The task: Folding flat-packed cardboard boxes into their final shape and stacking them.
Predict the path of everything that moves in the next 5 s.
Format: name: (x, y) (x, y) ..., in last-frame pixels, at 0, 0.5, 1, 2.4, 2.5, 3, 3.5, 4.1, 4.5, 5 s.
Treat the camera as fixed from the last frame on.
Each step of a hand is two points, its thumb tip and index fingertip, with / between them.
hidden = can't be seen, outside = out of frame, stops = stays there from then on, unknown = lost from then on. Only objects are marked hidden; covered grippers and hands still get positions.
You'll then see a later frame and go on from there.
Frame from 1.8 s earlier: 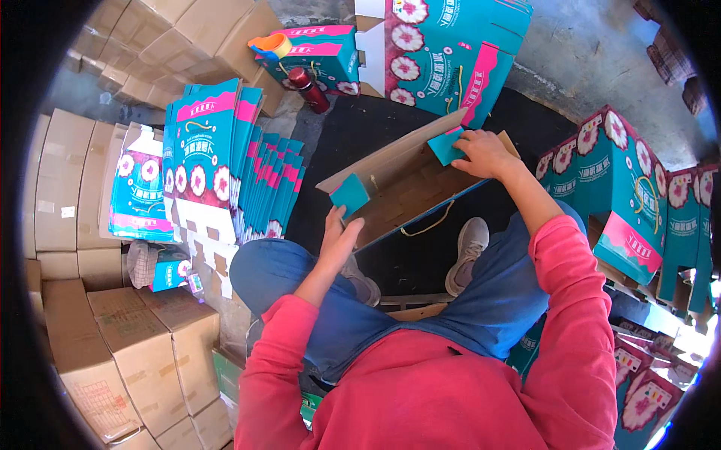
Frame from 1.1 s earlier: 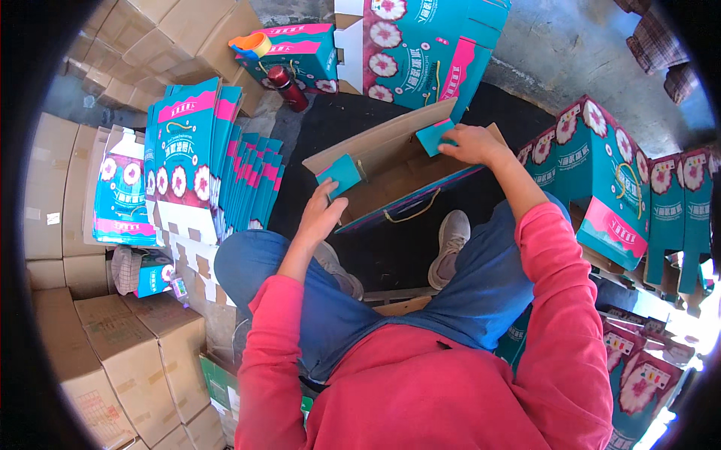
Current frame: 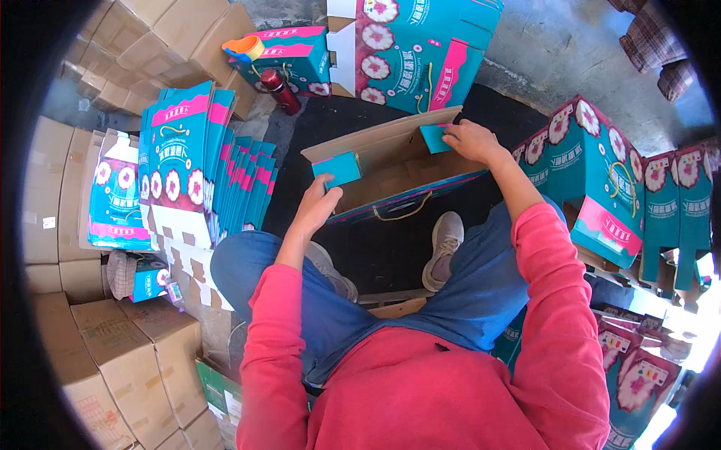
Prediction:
teal and pink cardboard gift box: (394, 169) (396, 169) (394, 168) (393, 173) (390, 174) (380, 171) (391, 175) stops
left hand: (338, 186)/(333, 175) (338, 186)/(331, 173) (340, 185)/(334, 173) (313, 186)/(312, 177) (306, 189)/(306, 179) (310, 170)/(316, 169) (330, 181)/(328, 175) (346, 207)/(309, 173) stops
right hand: (448, 137)/(450, 131) (448, 111)/(456, 98) (438, 127)/(450, 126) (443, 150)/(449, 135) (439, 159)/(445, 133) (427, 158)/(420, 126) (433, 161)/(422, 123) (435, 161)/(425, 123) (436, 161)/(426, 123) (444, 146)/(456, 145)

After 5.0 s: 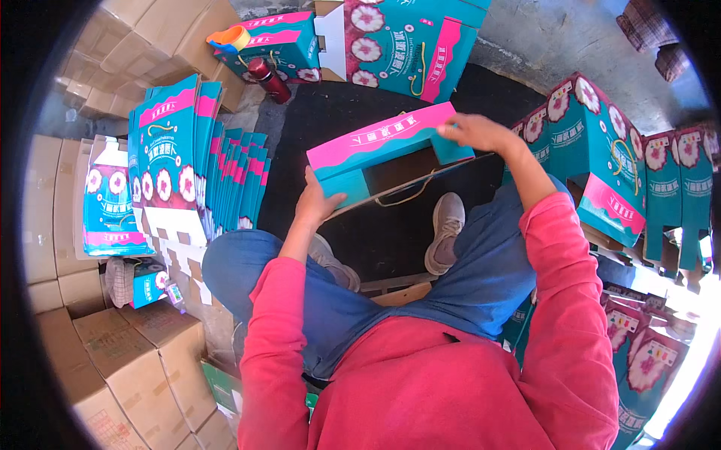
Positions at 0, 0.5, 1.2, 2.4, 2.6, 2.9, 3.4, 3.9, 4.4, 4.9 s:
teal and pink cardboard gift box: (390, 159) (388, 154) (389, 154) (625, 148) (624, 149) (617, 140) (629, 146) stops
teal and pink cardboard gift box: (164, 159) (164, 159) (164, 159) (164, 159) (164, 159) (164, 159) (164, 159) (164, 159) (160, 175) (165, 169)
left hand: (343, 192)/(308, 159) (339, 181)/(319, 160) (350, 174)/(338, 178) (608, 201)/(617, 144) (605, 205)/(619, 149) (595, 186)/(600, 155) (516, 248)/(523, 210) (197, 199)/(203, 192) (186, 203)/(197, 195) (184, 207)/(197, 198)
right hand: (443, 124)/(455, 124) (448, 162)/(453, 142) (438, 136)/(460, 117) (669, 238)/(665, 241) (661, 235)/(658, 242) (648, 232)/(661, 246) (602, 163)/(609, 137) (442, 169)/(437, 150) stops

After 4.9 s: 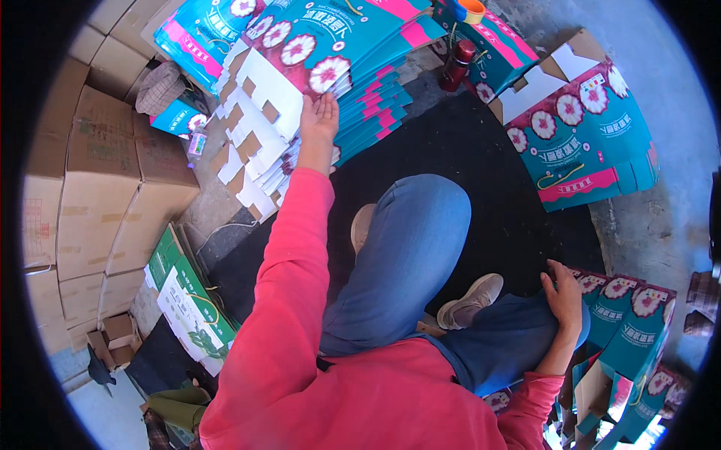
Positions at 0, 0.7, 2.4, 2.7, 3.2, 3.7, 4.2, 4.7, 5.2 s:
teal and pink cardboard gift box: (310, 39) (296, 41) (538, 254) (529, 259) (529, 246) (526, 237) (523, 235) (527, 234) (530, 235)
left hand: (302, 90)/(319, 94) (280, 85)/(283, 80) (477, 316)/(508, 289) (515, 291)/(513, 258) (529, 253)/(521, 236) (519, 245)/(516, 231) (514, 241)/(511, 230) stops
right hand: (546, 273)/(551, 259) (551, 281)/(559, 266) (566, 259)/(556, 251) (563, 262)/(552, 249) (556, 257)/(547, 243) (558, 249)/(545, 236) (559, 250)/(547, 241) (559, 251)/(547, 242) (565, 253)/(554, 240)

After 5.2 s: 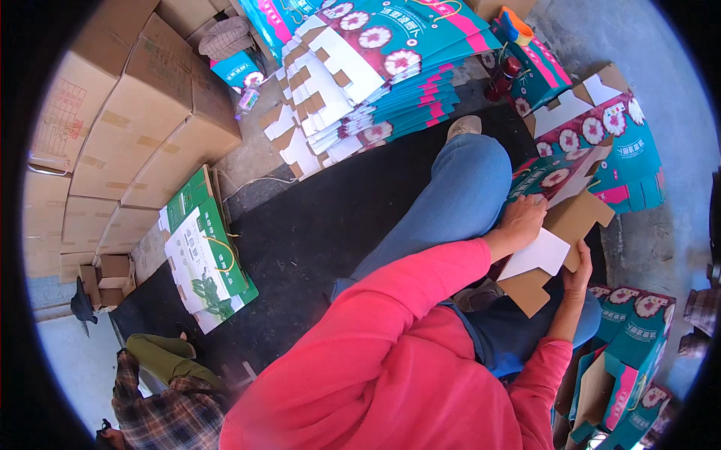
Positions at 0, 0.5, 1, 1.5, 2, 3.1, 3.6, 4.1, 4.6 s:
teal and pink cardboard gift box: (555, 217) (555, 217) (553, 219) (558, 228) (579, 228) (576, 222) (577, 225) (573, 221) (565, 228)
left hand: (544, 211)/(541, 204) (546, 215)/(544, 201) (396, 194)/(398, 180) (310, 172)/(308, 167) (326, 151)/(326, 152) (316, 147)/(323, 143) (320, 165)/(311, 169) (314, 179)/(304, 180) (398, 197)/(401, 178)

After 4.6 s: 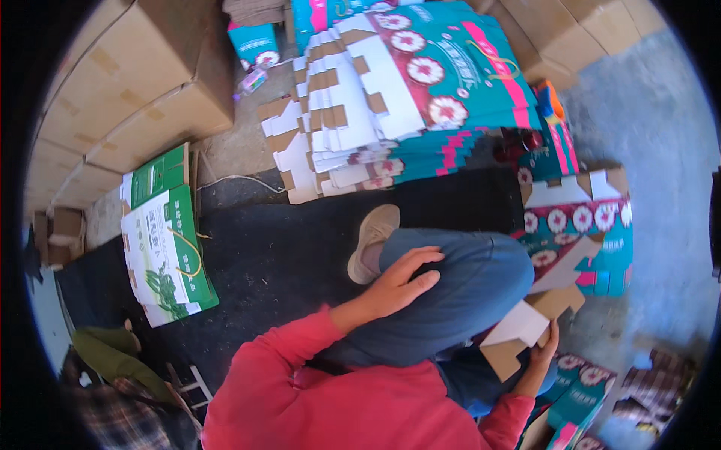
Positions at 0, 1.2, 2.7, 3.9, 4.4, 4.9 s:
teal and pink cardboard gift box: (541, 304) (545, 334) (580, 303) (534, 342) (536, 337) (541, 331)
left hand: (433, 277)/(437, 254) (537, 356)/(545, 327) (580, 306)/(598, 282) (510, 332)/(534, 319) (506, 330)/(530, 320) (498, 334)/(532, 334)
right hand: (556, 319)/(549, 312) (551, 332)/(546, 322) (594, 334)/(596, 326) (557, 336)/(581, 326) (560, 327)/(578, 311) (586, 311)/(582, 302)

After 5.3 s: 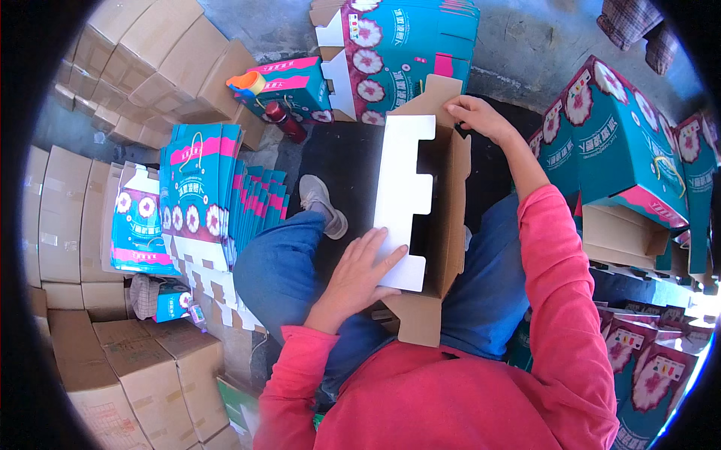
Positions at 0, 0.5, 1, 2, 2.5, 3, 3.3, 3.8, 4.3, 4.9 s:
teal and pink cardboard gift box: (422, 208) (422, 201) (422, 203) (390, 189) (391, 187) (392, 193) (390, 194) (421, 220) (378, 159) (419, 199)
left hand: (393, 287)/(405, 246) (405, 300)/(401, 266) (402, 277)/(400, 263) (393, 256)/(385, 246) (400, 248)/(378, 223) (404, 252)/(385, 228) (334, 242)/(312, 232) (344, 247)/(361, 245) (325, 244)/(321, 230) (356, 240)/(350, 232)
right hand: (446, 104)/(444, 107) (446, 95)/(445, 105) (468, 84)/(470, 109) (442, 117)/(452, 133) (418, 174)/(417, 158) (421, 176)/(419, 164) (427, 132)/(433, 112) (447, 131)/(449, 141) (467, 100)/(455, 118) (463, 137)/(465, 147)

